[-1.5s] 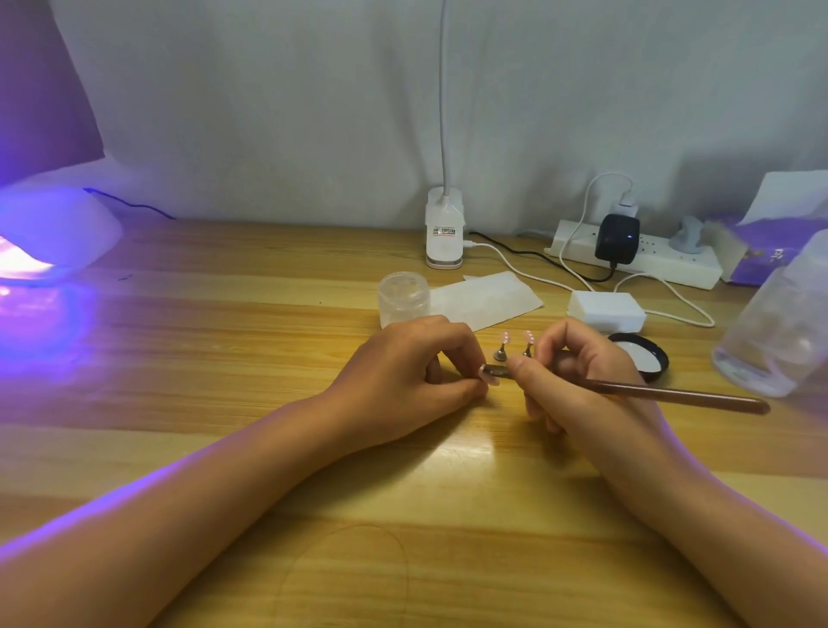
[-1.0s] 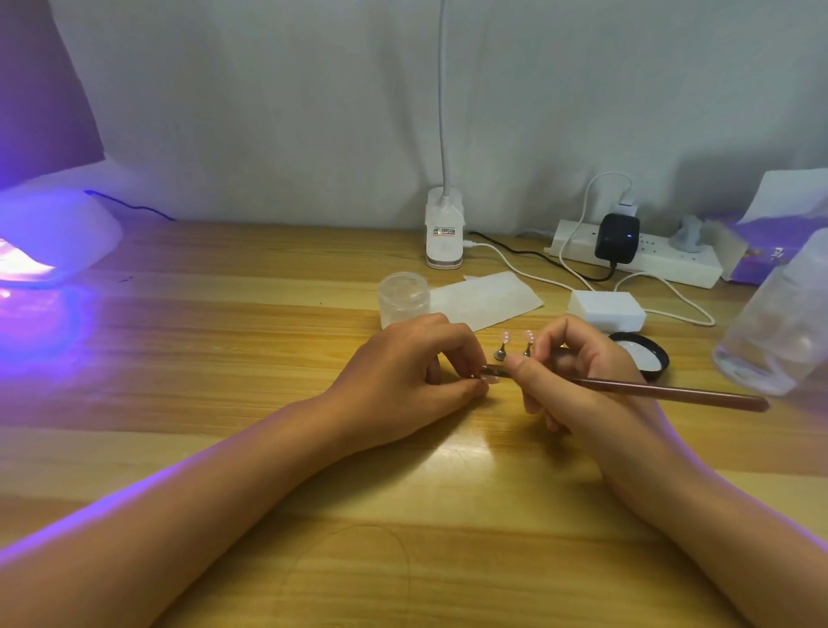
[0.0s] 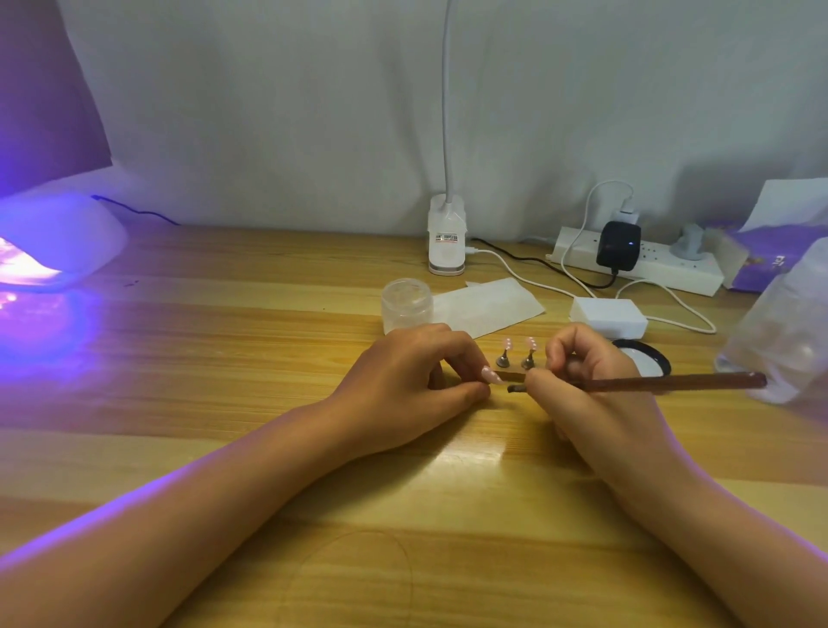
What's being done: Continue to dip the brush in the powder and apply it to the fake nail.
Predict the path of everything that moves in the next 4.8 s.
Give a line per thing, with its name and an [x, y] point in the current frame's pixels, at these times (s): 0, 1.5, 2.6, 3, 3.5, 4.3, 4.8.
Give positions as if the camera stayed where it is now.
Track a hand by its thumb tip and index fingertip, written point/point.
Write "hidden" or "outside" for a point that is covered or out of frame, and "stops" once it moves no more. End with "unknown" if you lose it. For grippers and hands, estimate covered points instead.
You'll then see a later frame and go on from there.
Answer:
rose-gold nail brush: [637, 385] [677, 391] [639, 393] [629, 395] [627, 398] [625, 404] [638, 395]
right hand: [524, 372]/[548, 372] [554, 336]/[549, 349] [523, 345]/[524, 349] [509, 360]/[545, 375] [508, 356]/[538, 372] [503, 368]/[526, 377] [519, 377]/[541, 382]

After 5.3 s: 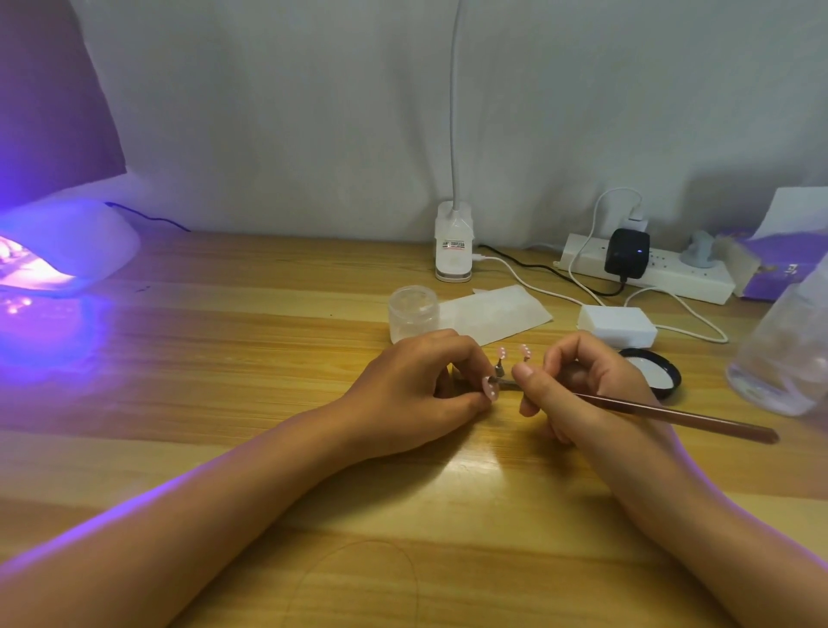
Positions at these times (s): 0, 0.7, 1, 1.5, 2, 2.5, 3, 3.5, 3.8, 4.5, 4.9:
rose-gold nail brush: [634, 408] [654, 403] [638, 411] [645, 411] [634, 412] [644, 415] [653, 414] [632, 413] [635, 420] [630, 419] [652, 415]
right hand: [518, 367]/[532, 374] [529, 356]/[555, 375] [513, 370]/[540, 382] [520, 388]/[541, 392] [507, 376]/[532, 377] [518, 382]/[535, 377] [539, 355]/[536, 349] [509, 376]/[526, 379] [510, 390]/[526, 390] [509, 384]/[526, 384] [522, 376]/[540, 376]

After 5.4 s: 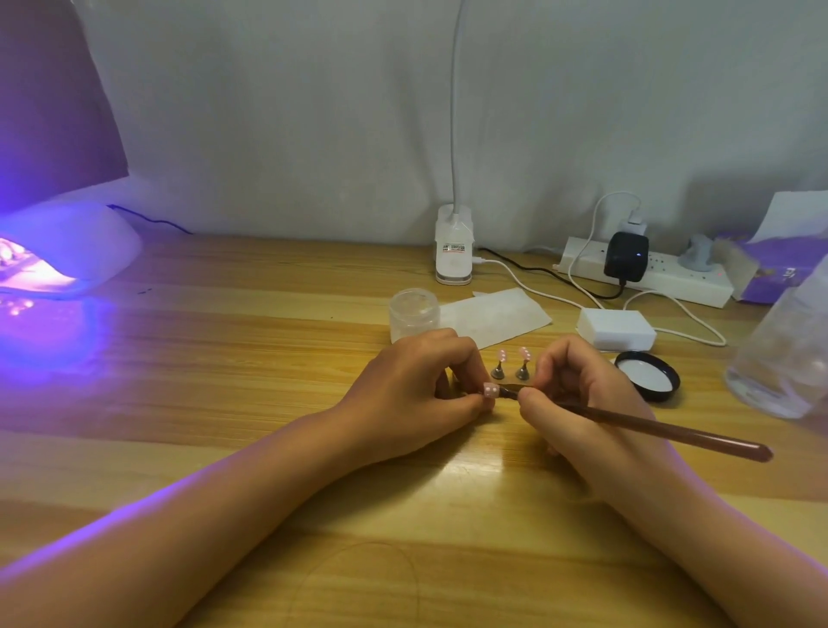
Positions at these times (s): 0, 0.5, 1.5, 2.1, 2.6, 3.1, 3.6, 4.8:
rose-gold nail brush: [634, 422] [626, 424] [635, 420] [638, 418] [636, 417] [643, 414] [673, 413] [669, 410]
pink fake nail on metal peg: [490, 390] [491, 389] [492, 392] [493, 398] [491, 396] [494, 393] [489, 372] [471, 355]
left hand: [494, 401]/[487, 395] [491, 401]/[485, 392] [496, 402]/[490, 396] [491, 404]/[488, 400] [491, 405]/[487, 396] [491, 402]/[493, 390] [491, 383]/[496, 379] [477, 372]/[483, 352]
right hand: [510, 396]/[526, 385] [499, 394]/[516, 387] [511, 391]/[528, 385] [512, 392]/[529, 387] [510, 386]/[526, 385] [516, 379]/[531, 378] [542, 359]/[556, 358] [558, 333]/[547, 350]

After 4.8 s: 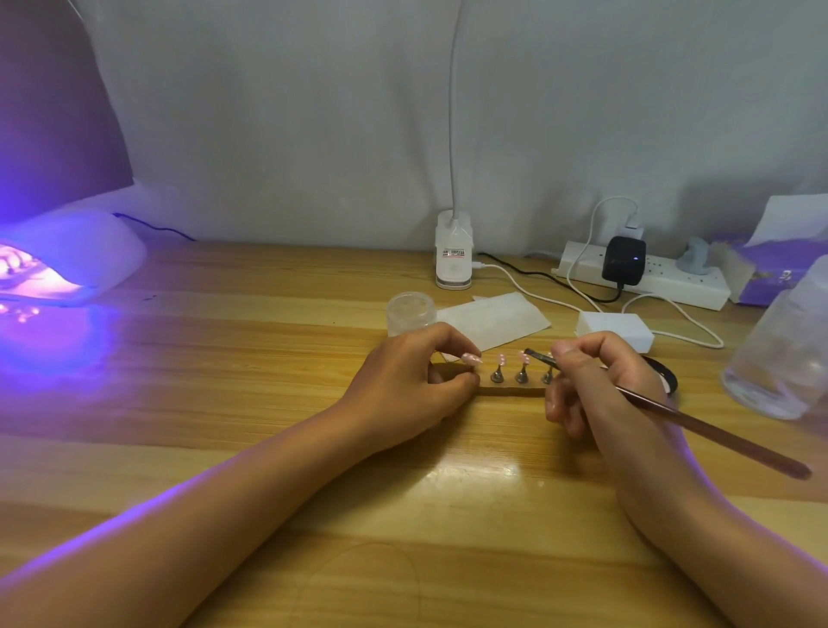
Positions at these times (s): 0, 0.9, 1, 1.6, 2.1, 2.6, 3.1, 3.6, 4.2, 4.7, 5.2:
rose-gold nail brush: [665, 412] [642, 423] [641, 423] [640, 425] [619, 411] [610, 413] [589, 410] [624, 460] [658, 391] [659, 388] [646, 393]
small translucent jar: [410, 315] [410, 315] [410, 315] [412, 321] [478, 371] [486, 394] [487, 395] [468, 359] [407, 325] [399, 318] [399, 318]
wooden nail display strip: [520, 386] [520, 386] [520, 386] [520, 386] [520, 386] [520, 386] [520, 386] [520, 386] [520, 386] [510, 377] [497, 382]
pink fake nail on metal peg: [501, 361] [501, 361] [501, 361] [501, 361] [501, 361] [501, 361] [501, 361] [501, 361] [501, 361] [501, 361] [473, 359]
left hand: [477, 376]/[482, 356] [472, 372]/[468, 345] [475, 373]/[467, 332] [435, 341]/[391, 287] [492, 399]/[460, 333] [499, 423]/[472, 355] [502, 426]/[475, 356] [492, 389]/[452, 328] [426, 342]/[389, 279] [473, 381]/[476, 338] [484, 374]/[477, 357]
right hand: [555, 336]/[545, 353] [547, 329]/[503, 354] [535, 314]/[501, 352] [546, 324]/[509, 354] [550, 345]/[552, 314] [517, 383]/[537, 376] [500, 383]/[526, 381] [548, 379]/[550, 364] [575, 351]/[566, 339] [571, 351]/[561, 336] [569, 365]/[559, 330]

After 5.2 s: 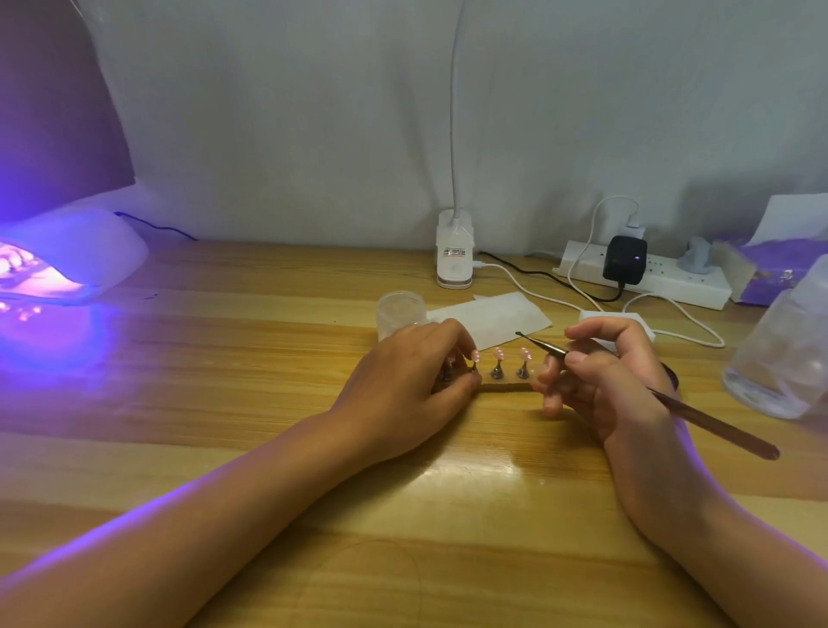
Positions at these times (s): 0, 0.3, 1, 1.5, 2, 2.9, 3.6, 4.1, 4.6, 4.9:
rose-gold nail brush: [647, 392] [645, 396] [671, 398] [660, 406] [643, 414] [656, 404] [647, 409] [678, 398] [669, 399] [654, 404]
pink fake nail on metal peg: [475, 357] [474, 360] [504, 395] stops
left hand: [485, 373]/[478, 356] [480, 371]/[477, 363] [499, 401]/[506, 399] [497, 405]/[503, 398] [497, 408]/[499, 401] [496, 409]/[499, 406] [494, 407]/[492, 404] [492, 408]/[502, 402] [494, 405]/[497, 396] [492, 408]/[494, 397]
right hand: [570, 364]/[560, 329] [546, 357]/[560, 330] [552, 356]/[563, 363] [531, 368]/[555, 384] [522, 376]/[546, 396] [535, 382]/[559, 394] [524, 367]/[549, 380] [557, 338]/[557, 359] [545, 372]/[565, 392] [532, 371]/[551, 389]

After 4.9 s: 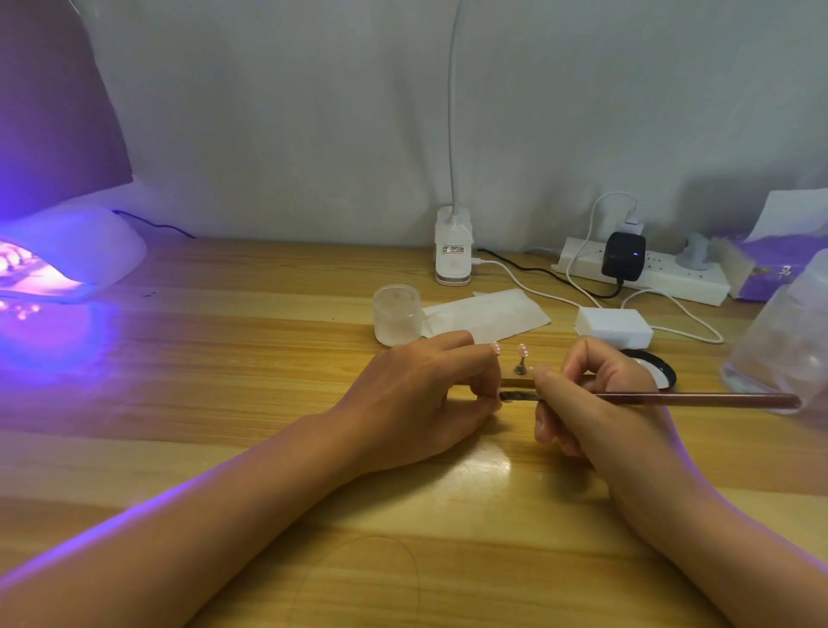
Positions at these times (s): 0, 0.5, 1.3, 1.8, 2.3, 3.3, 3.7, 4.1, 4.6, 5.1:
rose-gold nail brush: [651, 399] [656, 399] [663, 397] [656, 402] [652, 405] [652, 412] [662, 405] [655, 409] [651, 415] [673, 417]
pink fake nail on metal peg: [501, 396] [503, 393] [505, 389] [502, 388] [500, 387] [501, 384] [500, 382] [499, 380] [500, 370] [497, 367]
left hand: [491, 404]/[492, 393] [495, 403]/[493, 391] [496, 396]/[493, 385] [495, 394]/[493, 383] [493, 394]/[493, 381] [492, 391]/[499, 381] [493, 387]/[500, 386] [493, 384]/[500, 380] [495, 380]/[508, 367] [494, 377]/[492, 358]
right hand: [530, 367]/[549, 385] [534, 370]/[553, 383] [544, 366]/[561, 379] [534, 365]/[552, 381] [526, 361]/[548, 382] [516, 364]/[537, 384] [528, 353]/[549, 378] [518, 381]/[542, 394] [513, 371]/[536, 381] [557, 331]/[543, 339]

